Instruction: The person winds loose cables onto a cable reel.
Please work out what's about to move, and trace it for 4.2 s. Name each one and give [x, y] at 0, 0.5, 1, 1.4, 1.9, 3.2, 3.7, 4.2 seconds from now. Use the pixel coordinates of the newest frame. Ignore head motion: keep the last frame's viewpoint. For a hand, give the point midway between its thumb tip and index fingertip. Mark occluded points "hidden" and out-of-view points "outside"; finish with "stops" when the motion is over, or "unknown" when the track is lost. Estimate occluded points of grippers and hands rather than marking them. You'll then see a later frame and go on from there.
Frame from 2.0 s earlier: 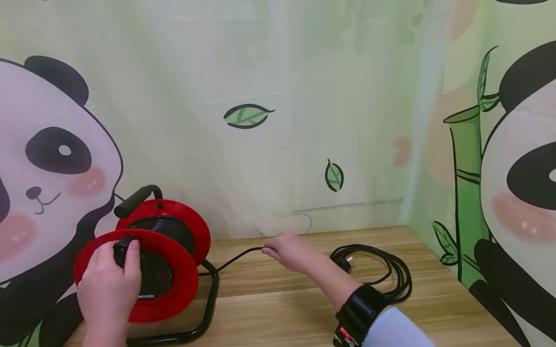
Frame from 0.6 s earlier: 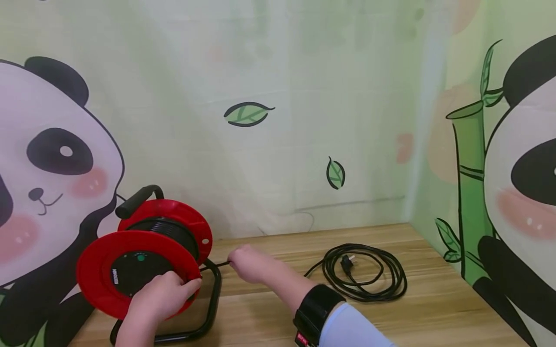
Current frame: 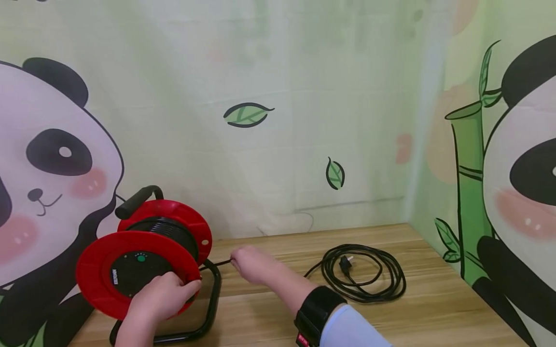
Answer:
left hand: [197, 285] [197, 285] [197, 285] [196, 285] [196, 285] [196, 289] [197, 294] [192, 303]
right hand: [234, 259] [258, 254] [287, 246] [305, 241] [322, 235] [318, 235] [312, 234] [304, 236]

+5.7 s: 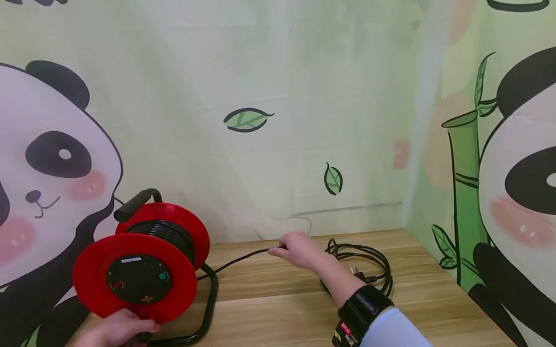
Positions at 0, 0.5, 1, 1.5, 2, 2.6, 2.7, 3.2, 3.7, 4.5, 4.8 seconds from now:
black power cable with plug: [353, 268] [348, 270] [340, 270] [332, 272] [324, 274] [322, 275] [322, 274] [317, 279] [320, 276] [324, 274] [325, 272]
left hand: [164, 315] [148, 314] [133, 310] [118, 303] [102, 287] [95, 281] [96, 281] [95, 281] [94, 283] [98, 283] [103, 284]
right hand: [275, 248] [262, 249] [250, 252] [238, 257] [228, 264] [228, 267] [232, 265] [269, 260] [307, 252] [315, 248] [322, 240]

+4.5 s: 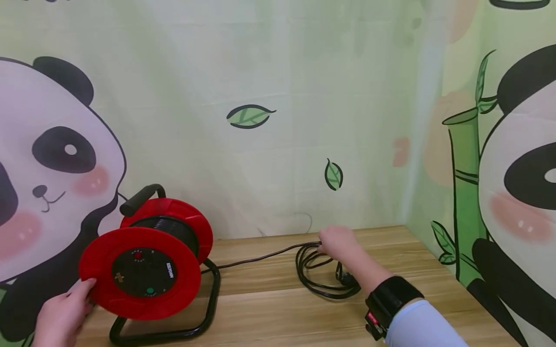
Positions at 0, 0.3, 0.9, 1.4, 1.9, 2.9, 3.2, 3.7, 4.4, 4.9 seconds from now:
black power cable with plug: [325, 269] [326, 267] [326, 267] [326, 267] [325, 268] [322, 269] [320, 272] [316, 273] [302, 277] [293, 280]
left hand: [104, 277] [108, 277] [109, 278] [108, 278] [102, 274] [103, 266] [100, 257] [100, 252] [124, 241] [147, 240]
right hand: [316, 243] [323, 236] [330, 237] [330, 240] [322, 241] [316, 246] [312, 247] [299, 240] [282, 242] [267, 244]

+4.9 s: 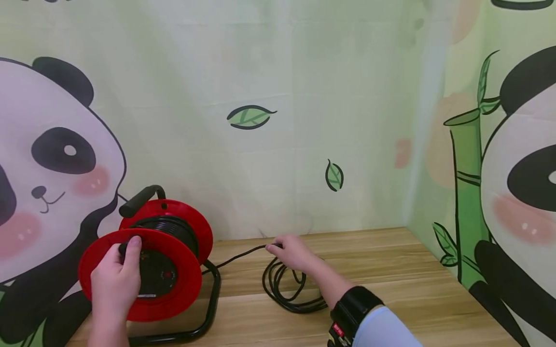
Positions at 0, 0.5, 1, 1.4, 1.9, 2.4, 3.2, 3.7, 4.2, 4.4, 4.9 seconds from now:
black power cable with plug: [294, 281] [295, 279] [296, 279] [296, 279] [296, 280] [297, 282] [305, 281] [317, 283] [333, 287] [341, 288] [345, 280]
left hand: [146, 241] [171, 249] [186, 260] stops
right hand: [268, 246] [251, 248] [238, 252] [239, 256] [261, 259] [290, 252] [309, 247] [320, 237] [322, 224] [324, 228] [329, 227]

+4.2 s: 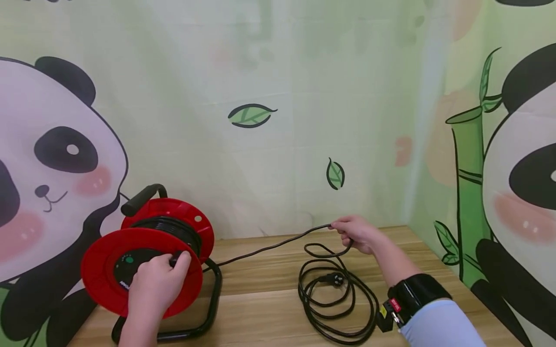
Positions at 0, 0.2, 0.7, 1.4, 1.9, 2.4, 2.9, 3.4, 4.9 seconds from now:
black power cable with plug: [334, 285] [342, 287] [346, 278] [347, 278] [344, 278] [336, 279] [334, 280] [333, 281] [322, 278]
left hand: [186, 259] [186, 259] [186, 258] [186, 259] [192, 266] [198, 283] [198, 292] [192, 302] [154, 305]
right hand: [322, 223] [325, 227] [330, 226] [330, 228] [324, 229] [308, 231] [302, 232] [290, 236] [251, 248]

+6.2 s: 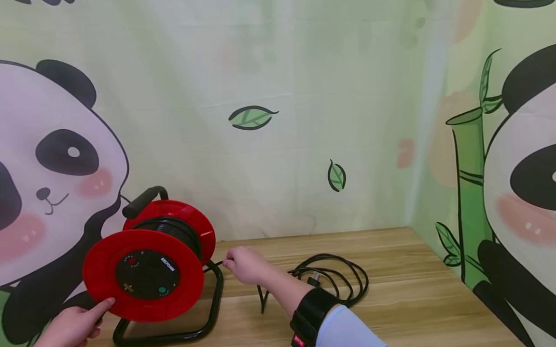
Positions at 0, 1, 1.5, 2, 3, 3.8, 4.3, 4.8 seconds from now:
black power cable with plug: [320, 280] [313, 280] [308, 280] [329, 298] [341, 298] [341, 297] [335, 298] [328, 298]
left hand: [120, 304] [123, 304] [122, 305] [123, 306] [124, 306] [116, 298] [109, 282] [101, 267]
right hand: [227, 259] [280, 256] [316, 244] [328, 235] [329, 234] [322, 233] [310, 231] [298, 232]

